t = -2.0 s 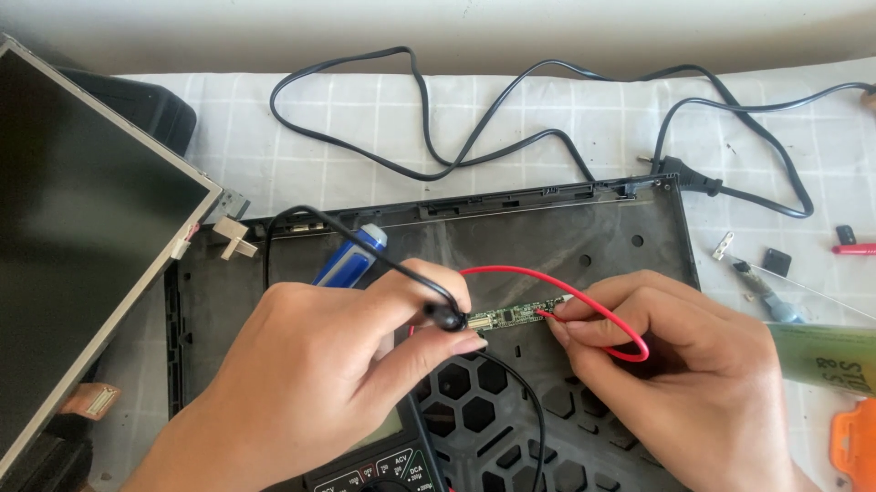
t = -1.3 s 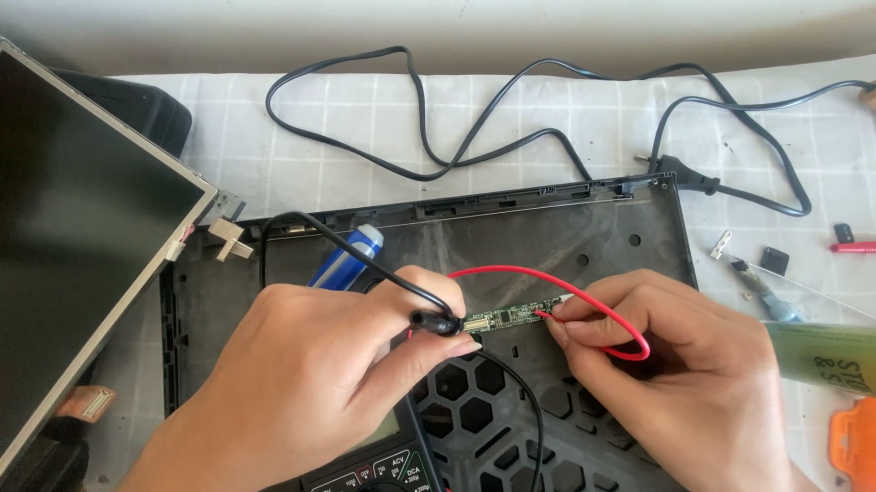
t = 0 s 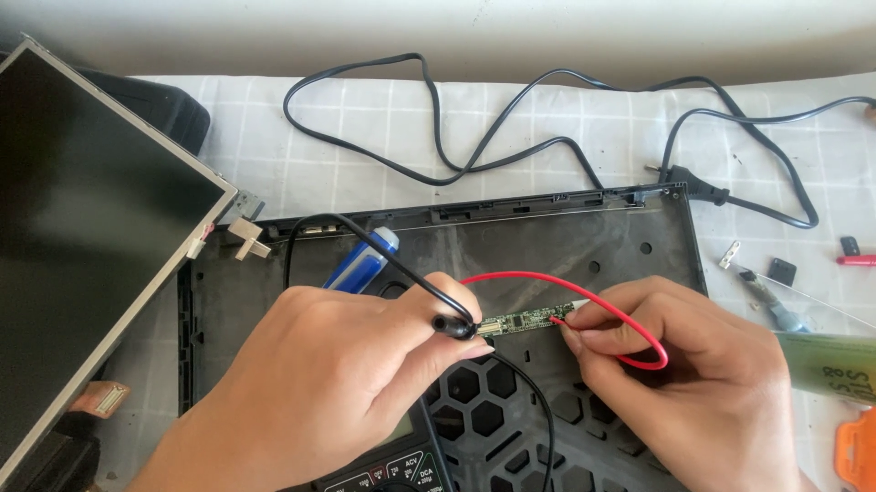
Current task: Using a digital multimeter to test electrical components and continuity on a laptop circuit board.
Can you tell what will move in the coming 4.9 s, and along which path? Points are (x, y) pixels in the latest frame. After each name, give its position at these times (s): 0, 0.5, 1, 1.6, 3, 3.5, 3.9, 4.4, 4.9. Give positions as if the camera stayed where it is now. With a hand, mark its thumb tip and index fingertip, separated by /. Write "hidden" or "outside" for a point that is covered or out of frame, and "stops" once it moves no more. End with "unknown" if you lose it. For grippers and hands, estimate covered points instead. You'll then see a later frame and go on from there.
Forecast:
red multimeter test lead: (583, 291) (581, 289) (583, 288) (582, 292) (600, 269) stops
right hand: (574, 341)/(600, 374) (573, 337)/(591, 368) (577, 338)/(596, 369) (579, 335)/(605, 371) (578, 333)/(596, 348) (577, 330)/(592, 348) (589, 327)/(612, 349) (586, 330)/(602, 348) (590, 326)/(611, 348)

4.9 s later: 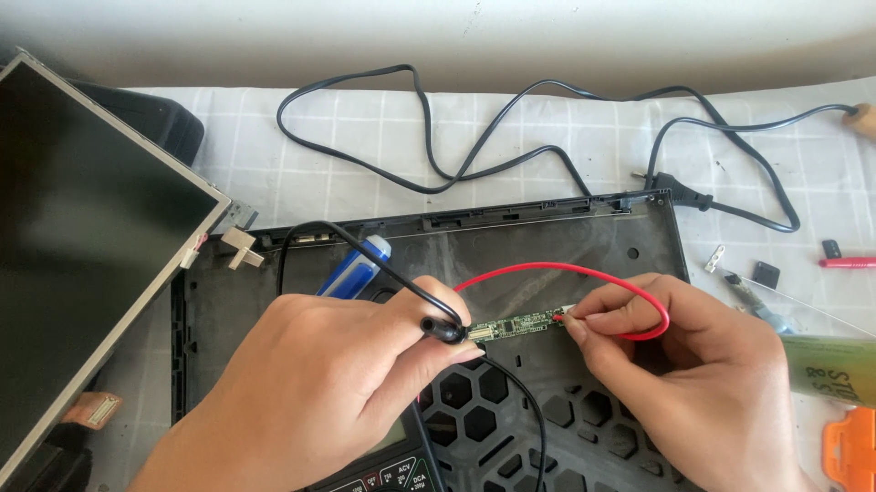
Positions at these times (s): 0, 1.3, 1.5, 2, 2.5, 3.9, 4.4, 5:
right hand: (579, 330)/(600, 352) (582, 336)/(601, 349) (584, 338)/(601, 350) (581, 336)/(599, 348) (578, 333)/(599, 345) (567, 336)/(590, 352) (567, 336)/(587, 352) (566, 338)/(576, 363)

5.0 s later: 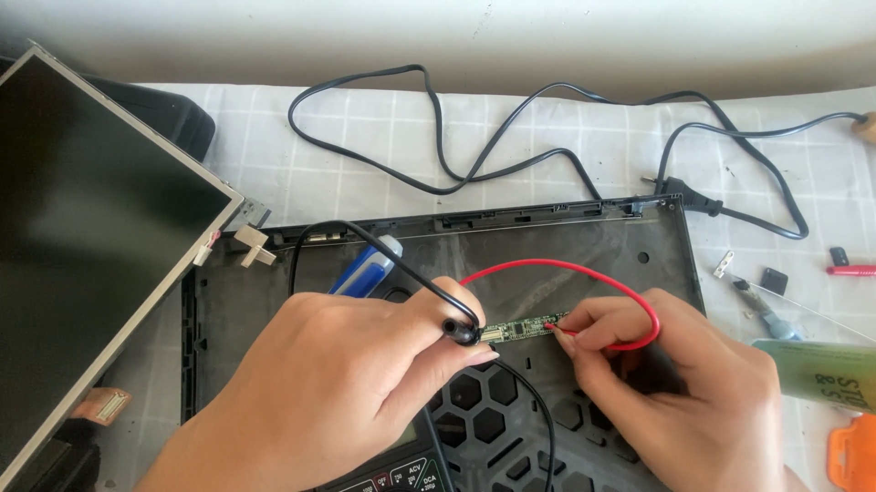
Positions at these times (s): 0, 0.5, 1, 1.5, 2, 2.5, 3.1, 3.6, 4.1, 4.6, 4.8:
black multimeter probe with cable: (461, 332) (461, 331) (388, 412) outside outside outside outside outside outside outside outside
red multimeter test lead: (587, 271) (587, 273) (607, 261) (583, 286) (586, 305) (589, 306) (592, 302) (593, 298) (572, 310) (560, 328) (561, 327)
left hand: (477, 352)/(460, 323) (479, 352)/(463, 316) (469, 387)/(454, 402) (524, 474)/outside outside outside (511, 467)/outside (490, 430)/outside (529, 442)/(483, 484) outside outside
right hand: (577, 340)/(587, 366) (580, 336)/(593, 369) (608, 393)/(655, 377) (579, 420)/(629, 396) (580, 416)/(621, 396) (575, 413)/(622, 395) (571, 414)/(622, 397) (569, 406)/(591, 389) (578, 427)/(569, 413) stops

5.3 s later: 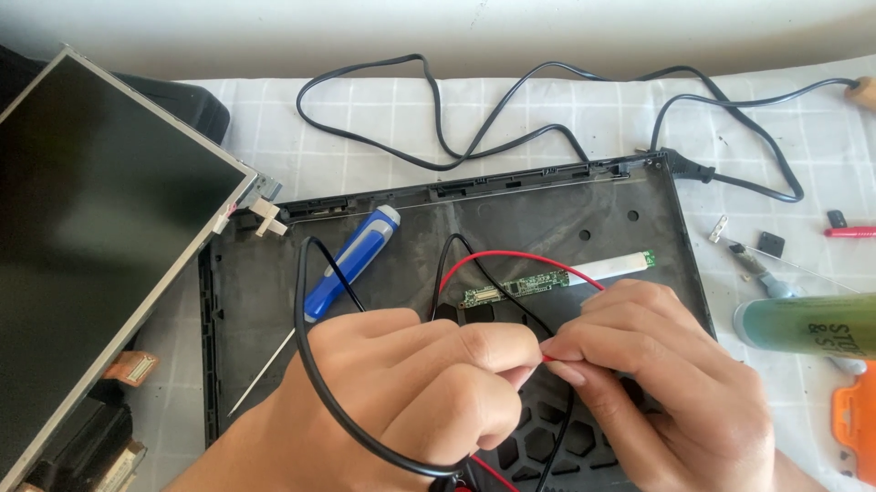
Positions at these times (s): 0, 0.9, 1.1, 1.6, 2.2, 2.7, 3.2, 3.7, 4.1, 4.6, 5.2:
black multimeter probe with cable: (443, 482) (426, 439) (425, 414) (424, 412) (424, 464) (435, 460) (397, 370) (397, 371) (399, 385) (416, 460) (428, 476)
red multimeter test lead: (547, 260) (548, 260) (549, 260) (549, 262) (545, 261) (545, 262) (550, 264) (550, 263) (551, 264) (546, 263) (529, 270)
left hand: outside/(469, 425) (501, 363)/(462, 393) (511, 360)/(470, 380) (506, 362)/(475, 385) (469, 356)/(463, 405) (457, 357)/(474, 404) (521, 360)/(454, 370) (518, 359)/(456, 370) (527, 371)/(456, 377) (529, 376)/(448, 423) (543, 399)/(435, 456)
right hand: (563, 360)/(554, 358) (562, 360)/(554, 354) (555, 363)/(553, 354) (553, 365)/(551, 356) (570, 359)/(557, 352) (568, 357)/(555, 354) (560, 359)/(554, 350) (556, 361)/(550, 352) (558, 362)/(552, 356) (561, 373)/(556, 363) (562, 386)/(563, 372)

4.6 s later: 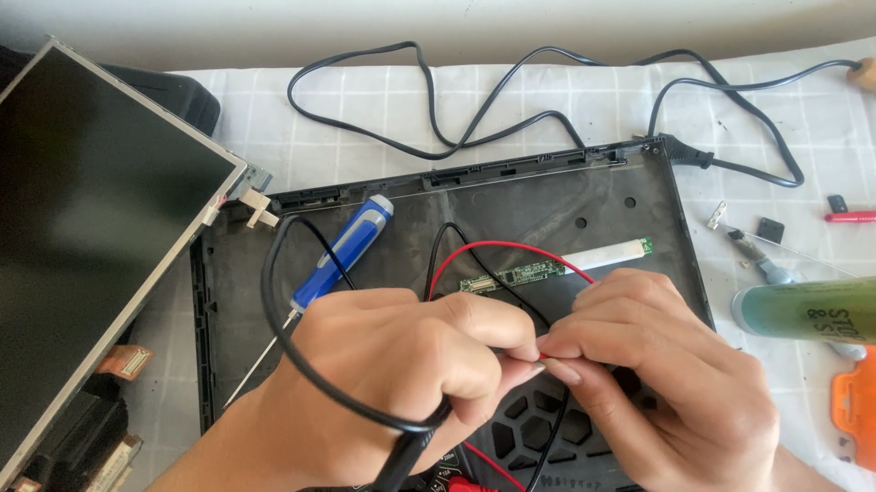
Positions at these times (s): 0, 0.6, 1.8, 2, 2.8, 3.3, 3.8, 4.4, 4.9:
black multimeter probe with cable: (409, 450) (421, 465) (419, 464) (420, 466) (414, 481) (400, 473) (361, 453) (420, 359) (449, 340)
red multimeter test lead: (541, 250) (522, 257) (524, 261) (526, 262) (530, 266) (531, 266) (569, 265) (642, 218) (620, 178)
left hand: (523, 364)/(442, 412) (537, 387)/(427, 445) (469, 364)/(426, 434) (495, 355)/(431, 433) (496, 469)/(456, 426) (528, 356)/(447, 419) (501, 328)/(400, 390) (528, 339)/(458, 338) (508, 316)/(469, 307)
right hand: (556, 361)/(551, 351) (557, 374)/(558, 360) (567, 362)/(561, 344) (568, 361)/(562, 347) (572, 357)/(561, 343) (571, 360)/(562, 340) (611, 477)/(600, 424) (608, 328)/(596, 313) (586, 267)/(591, 255)

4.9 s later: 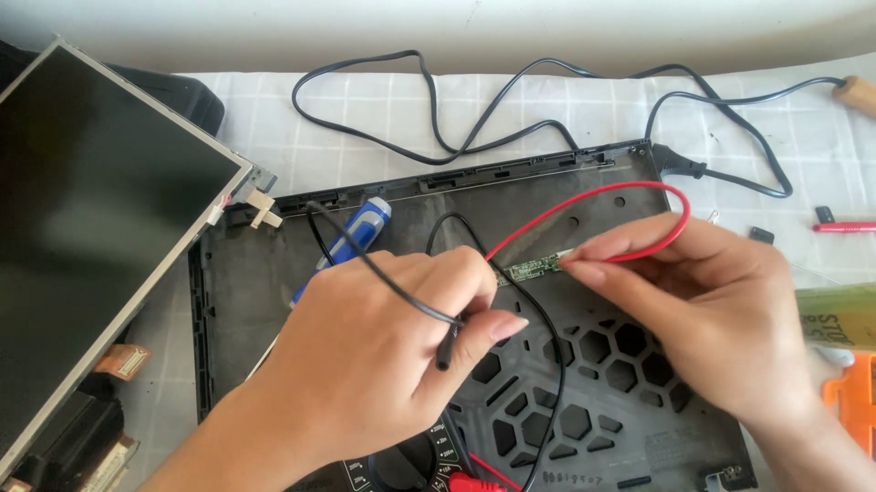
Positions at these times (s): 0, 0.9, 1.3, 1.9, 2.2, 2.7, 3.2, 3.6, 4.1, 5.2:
black multimeter probe with cable: (449, 342) (434, 310) (427, 291) (408, 277) (410, 279) (403, 277) (409, 280) (409, 283) (416, 297) (420, 300)
red multimeter test lead: (616, 186) (606, 188) (598, 191) (594, 197) (592, 200) (592, 200) (591, 204) (593, 207) (589, 209) (598, 219)
narrow green circuit board with white sleeve: (539, 267) (532, 278) (532, 286) (538, 286) stops
left hand: (507, 318)/(469, 310) (442, 321)/(481, 306) (497, 297)/(477, 303) (466, 263)/(445, 285) (469, 267)/(445, 287) (459, 260)/(439, 289) (471, 274)/(446, 290) (474, 278)/(442, 292) (484, 312)/(459, 277) (492, 315)/(473, 278)
right hand: (583, 272)/(587, 260) (576, 280)/(568, 275) (576, 291)/(568, 280) (582, 289)/(576, 279) (580, 296)/(573, 288) (582, 303)/(586, 282) (576, 301)/(577, 290) (578, 303)/(583, 300) (579, 303)/(585, 306) (582, 303)/(587, 311)

